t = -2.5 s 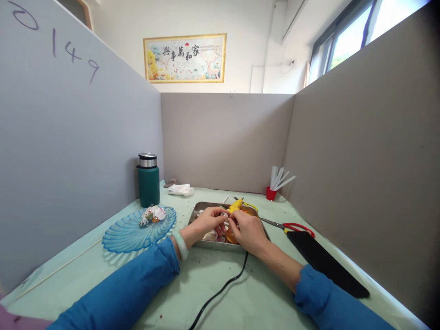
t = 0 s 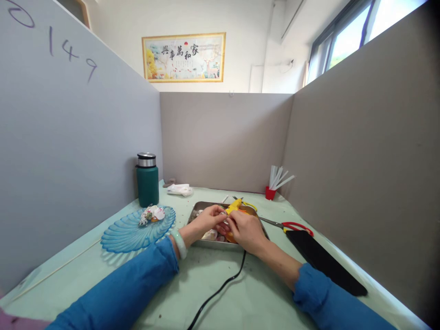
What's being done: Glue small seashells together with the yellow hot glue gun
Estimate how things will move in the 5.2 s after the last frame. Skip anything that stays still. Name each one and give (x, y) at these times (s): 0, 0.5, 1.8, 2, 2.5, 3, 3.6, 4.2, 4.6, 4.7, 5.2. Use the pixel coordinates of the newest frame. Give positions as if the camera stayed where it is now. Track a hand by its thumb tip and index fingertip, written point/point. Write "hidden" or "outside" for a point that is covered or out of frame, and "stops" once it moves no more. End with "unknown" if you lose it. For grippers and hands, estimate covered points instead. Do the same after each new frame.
right hand: (230, 218)/(233, 224) (228, 220)/(230, 223) (226, 222)/(230, 228) (227, 220)/(230, 223) (228, 220)/(224, 213) stops

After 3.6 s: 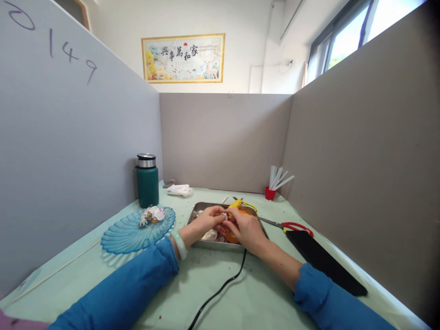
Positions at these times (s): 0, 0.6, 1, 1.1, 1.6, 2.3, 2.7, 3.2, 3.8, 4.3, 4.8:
right hand: (227, 221)/(225, 213) (228, 221)/(225, 213) (228, 221)/(225, 213) (227, 222)/(225, 213) (226, 223)/(224, 213) (226, 221)/(225, 213) (227, 221)/(226, 214) (229, 221)/(224, 214) (230, 218)/(227, 213) (230, 217)/(233, 222) (230, 216)/(233, 222)

